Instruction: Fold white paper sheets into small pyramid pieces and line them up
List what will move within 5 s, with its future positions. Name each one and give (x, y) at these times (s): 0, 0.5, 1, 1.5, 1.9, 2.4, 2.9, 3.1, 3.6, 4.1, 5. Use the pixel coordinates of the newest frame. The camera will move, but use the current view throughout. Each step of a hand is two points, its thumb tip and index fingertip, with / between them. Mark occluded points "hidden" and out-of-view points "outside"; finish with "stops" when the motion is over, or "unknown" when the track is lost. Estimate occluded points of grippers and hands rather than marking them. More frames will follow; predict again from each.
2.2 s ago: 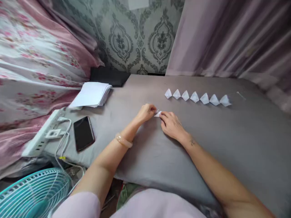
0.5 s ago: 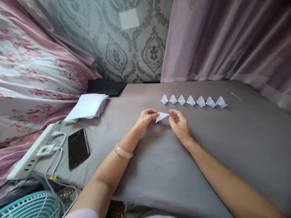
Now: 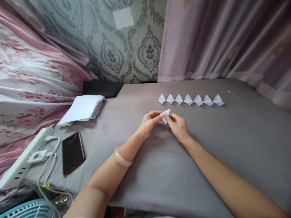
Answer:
small folded white paper piece: (165, 115) (168, 122) (161, 113) (159, 114) (165, 115) (164, 121) (163, 122) (163, 119) (163, 114) (163, 118) (164, 115)
left hand: (164, 116)/(163, 113) (168, 123)/(166, 122) (161, 115)/(158, 114) (159, 115)/(158, 114) (163, 114)/(162, 113) (163, 118)/(160, 124) (164, 123)/(162, 124) (163, 119)/(161, 118) (164, 117)/(159, 108) (165, 118)/(163, 113) (163, 114)/(161, 115)
right hand: (164, 115)/(163, 116) (167, 114)/(165, 116) (167, 118)/(162, 110) (164, 120)/(160, 115) (165, 115)/(164, 116) (166, 121)/(165, 124) (166, 121)/(165, 125) (164, 119)/(166, 119) (164, 116)/(163, 113) (162, 117)/(164, 116) (167, 111)/(165, 113)

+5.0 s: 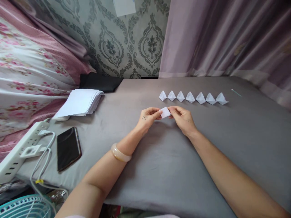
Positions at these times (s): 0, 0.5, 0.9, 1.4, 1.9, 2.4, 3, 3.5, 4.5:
small folded white paper piece: (165, 112) (166, 116) (163, 120) (159, 120) stops
left hand: (164, 111)/(162, 112) (167, 120)/(165, 119) (161, 119)/(160, 121) (156, 119)/(157, 117) (157, 123)/(157, 124) (156, 119)/(156, 121) (156, 119)/(156, 121) (157, 120)/(155, 118) (158, 118)/(155, 119)
right hand: (169, 108)/(167, 110) (167, 112)/(166, 116) (165, 117)/(163, 116) (163, 123)/(158, 123) (161, 123)/(159, 123) (162, 120)/(161, 121) (160, 119)/(164, 123) (160, 124)/(162, 120) (161, 123)/(162, 120)

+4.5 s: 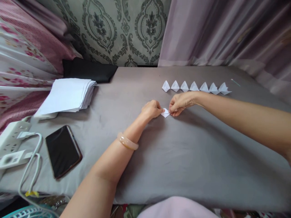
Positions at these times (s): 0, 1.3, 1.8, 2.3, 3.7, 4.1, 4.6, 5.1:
small folded white paper piece: (165, 113) (169, 113) (172, 106) (173, 101) (166, 109) stops
left hand: (164, 111)/(161, 111) (174, 112)/(168, 115) (175, 102)/(169, 105) (174, 103)/(171, 103) (165, 111)/(165, 113) (164, 110)/(163, 112) (163, 110)/(161, 112) (163, 112)/(164, 110)
right hand: (169, 116)/(170, 112) (171, 116)/(168, 108) (171, 107)/(170, 107) (175, 102)/(175, 104) (169, 112)/(166, 113) (169, 109)/(168, 112) (168, 109)/(170, 111) (167, 112)/(172, 110)

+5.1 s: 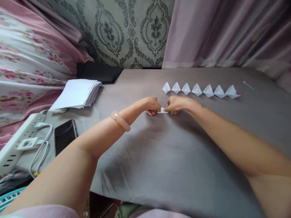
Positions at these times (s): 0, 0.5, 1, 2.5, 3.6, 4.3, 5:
left hand: (159, 113)/(160, 112) (159, 112)/(160, 111) (161, 114)/(161, 111) (167, 113)/(158, 119) (163, 114)/(165, 113) (162, 114)/(163, 114) (153, 111)/(157, 113)
right hand: (164, 114)/(168, 112) (164, 111)/(165, 112) (165, 112)/(167, 112) (166, 114)/(168, 122) (163, 118)/(162, 117) (164, 113)/(164, 115) (173, 114)/(170, 113)

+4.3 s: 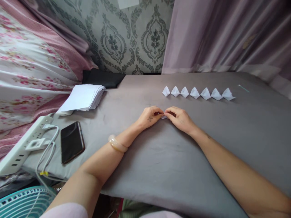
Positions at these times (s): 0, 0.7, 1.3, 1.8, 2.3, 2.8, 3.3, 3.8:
small folded white paper piece: (164, 116) (164, 114) (164, 114) (164, 116) (160, 111) (163, 116) (163, 117) (165, 115)
left hand: (163, 114)/(164, 115) (155, 113)/(158, 114) (159, 111)/(157, 116) (157, 114)/(162, 113) (158, 110)/(158, 100) (163, 112)/(165, 112) (162, 113)/(164, 114) (165, 112)/(166, 110)
right hand: (165, 114)/(164, 115) (174, 115)/(171, 113) (172, 116)/(165, 117) (170, 120)/(164, 121) (164, 116)/(163, 114) (165, 114)/(162, 115) (165, 113)/(162, 115) (167, 110)/(165, 113)

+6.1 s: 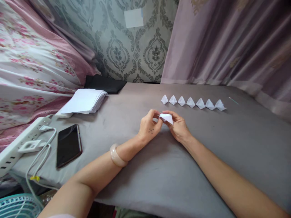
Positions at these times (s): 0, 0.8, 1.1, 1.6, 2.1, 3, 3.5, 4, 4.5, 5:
small folded white paper piece: (167, 118) (162, 118) (162, 120) (154, 116) (151, 112) (156, 98) stops
left hand: (160, 119)/(160, 116) (161, 118)/(162, 115) (162, 119)/(163, 117) (154, 115)/(156, 110) (147, 106)/(148, 106) (144, 109)/(146, 108) (144, 109)/(146, 108) (145, 111)/(146, 110) (133, 118)/(137, 117) (78, 112)/(81, 101)
right hand: (163, 117)/(163, 114) (164, 116)/(164, 115) (164, 119)/(161, 121) (159, 124)/(155, 124) (155, 118)/(152, 119) (157, 101)/(156, 103) (156, 104)/(156, 100) (155, 133)/(152, 130) stops

